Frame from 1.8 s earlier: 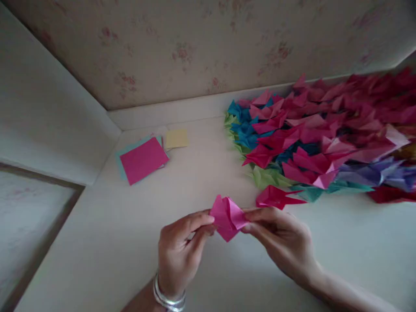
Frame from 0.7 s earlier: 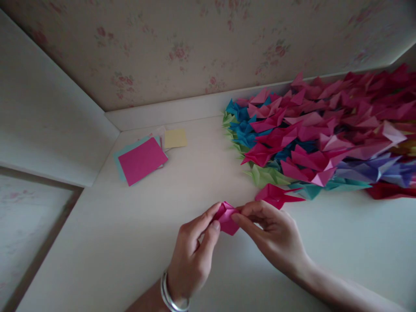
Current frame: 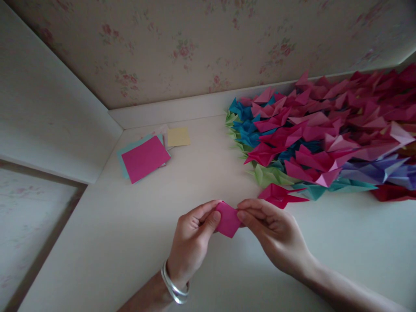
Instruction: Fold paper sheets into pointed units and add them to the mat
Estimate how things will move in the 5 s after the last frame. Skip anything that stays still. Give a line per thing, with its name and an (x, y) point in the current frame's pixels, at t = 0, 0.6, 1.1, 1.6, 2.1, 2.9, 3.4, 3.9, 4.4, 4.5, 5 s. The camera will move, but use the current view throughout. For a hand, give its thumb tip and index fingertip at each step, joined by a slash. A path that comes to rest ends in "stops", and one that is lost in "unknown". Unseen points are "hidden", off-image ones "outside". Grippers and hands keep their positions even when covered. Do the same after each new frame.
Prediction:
pink origami boat unit: (228, 219) (234, 225) (229, 237) (229, 234) (231, 226) (238, 233) (230, 220) (231, 223) (236, 227) (236, 227) (238, 225)
left hand: (220, 210)/(223, 200) (229, 219)/(231, 205) (224, 213)/(223, 211) (225, 216)/(232, 223) (231, 227)/(236, 238) (225, 231)/(230, 224) (234, 225)/(237, 218) (234, 224)/(234, 242) (228, 224)/(235, 236) (229, 225)/(238, 237) (233, 226)/(241, 240)
right hand: (237, 213)/(234, 213) (235, 216)/(233, 218) (235, 218)/(229, 221) (241, 227)/(227, 227) (235, 229)/(234, 242) (252, 224)/(249, 227) (239, 221)/(230, 224) (235, 222)/(232, 229) (229, 231)/(231, 233) (229, 231)/(233, 233) (233, 228)/(238, 224)

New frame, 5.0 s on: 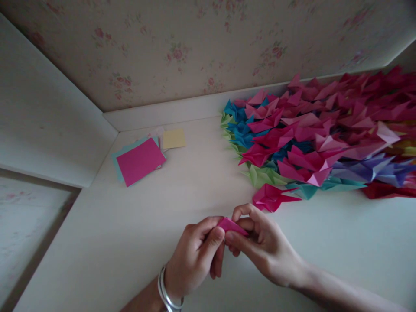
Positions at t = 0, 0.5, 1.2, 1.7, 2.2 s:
pink origami boat unit: (231, 226) (224, 221) (226, 221) (222, 218) (224, 216)
left hand: (226, 228)/(235, 241) (218, 219)/(228, 234) (216, 221)/(221, 219) (209, 215)/(215, 216) (204, 212)/(211, 216)
right hand: (226, 230)/(232, 225) (231, 222)/(218, 210) (234, 224)/(230, 223) (238, 214)/(234, 217) (243, 214)/(239, 219)

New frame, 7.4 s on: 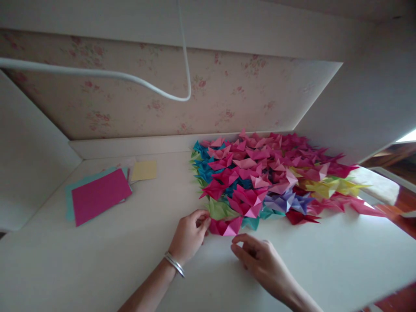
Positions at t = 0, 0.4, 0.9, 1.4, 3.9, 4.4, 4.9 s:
magenta origami boat unit: (225, 226) (224, 227) (223, 228) (225, 231) (213, 206) (218, 197) (227, 194)
left hand: (210, 217)/(213, 217) (210, 219)/(212, 219) (209, 221)/(210, 217) (212, 227)/(212, 213) (205, 220)/(203, 203) (207, 204)/(213, 203) (216, 200)/(224, 197)

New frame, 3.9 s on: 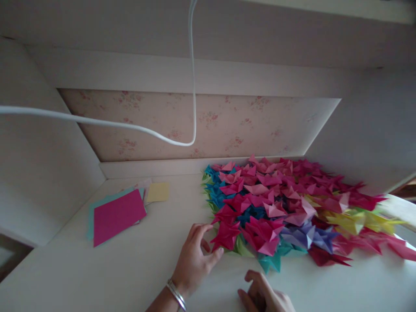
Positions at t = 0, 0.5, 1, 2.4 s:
magenta origami boat unit: (226, 235) (232, 226) (241, 223) (240, 233)
left hand: (219, 250)/(216, 231) (221, 232)/(227, 231) (230, 228)/(237, 225) (230, 235)/(235, 226)

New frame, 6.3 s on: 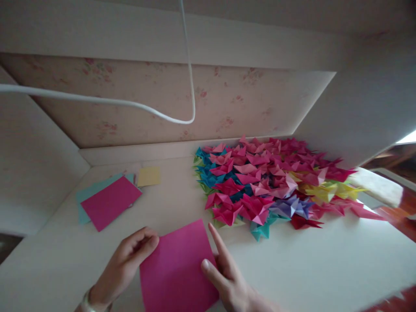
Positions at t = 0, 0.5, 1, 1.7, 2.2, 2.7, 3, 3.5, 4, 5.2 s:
magenta paper sheet: (179, 269) (176, 236) (172, 239) (181, 245) (177, 240) (179, 253) (179, 255) (183, 262) (182, 263) (177, 260)
left hand: (158, 239)/(154, 250) (148, 244)/(153, 231) (153, 252)/(158, 242) (160, 252)/(162, 248) (160, 254)/(164, 245) (172, 258)/(177, 240) (176, 257)/(183, 237) (178, 263)/(187, 239) (176, 263)/(188, 240) (171, 261)/(179, 237)
right hand: (208, 259)/(206, 224) (214, 241)/(204, 230) (207, 240)/(200, 227) (209, 242)/(196, 242) (205, 239)/(209, 255) (201, 238)/(199, 232) (198, 238)/(195, 229) (196, 238)/(195, 232) (194, 241)/(189, 234) (198, 231)/(190, 249)

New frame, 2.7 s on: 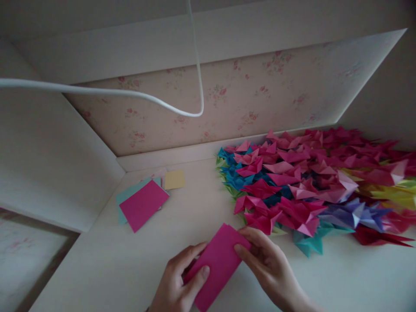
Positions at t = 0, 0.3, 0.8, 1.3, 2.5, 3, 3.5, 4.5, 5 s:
magenta paper sheet: (218, 264) (219, 268) (224, 276) (224, 277) (220, 273) (218, 271) (217, 271) (227, 255) (219, 250)
left hand: (207, 267)/(210, 246) (211, 266)/(216, 243) (213, 273)/(221, 247) (211, 272)/(221, 248) (206, 270)/(212, 244) (204, 265)/(209, 239) (202, 266)/(206, 238) (206, 274)/(210, 243) (202, 266)/(201, 239)
right hand: (237, 247)/(234, 240) (233, 247)/(228, 236) (230, 246)/(228, 239) (229, 250)/(222, 240) (233, 239)/(226, 259) (223, 255)/(225, 280) (217, 269)/(218, 294) (213, 280)/(217, 306) (213, 280)/(219, 290)

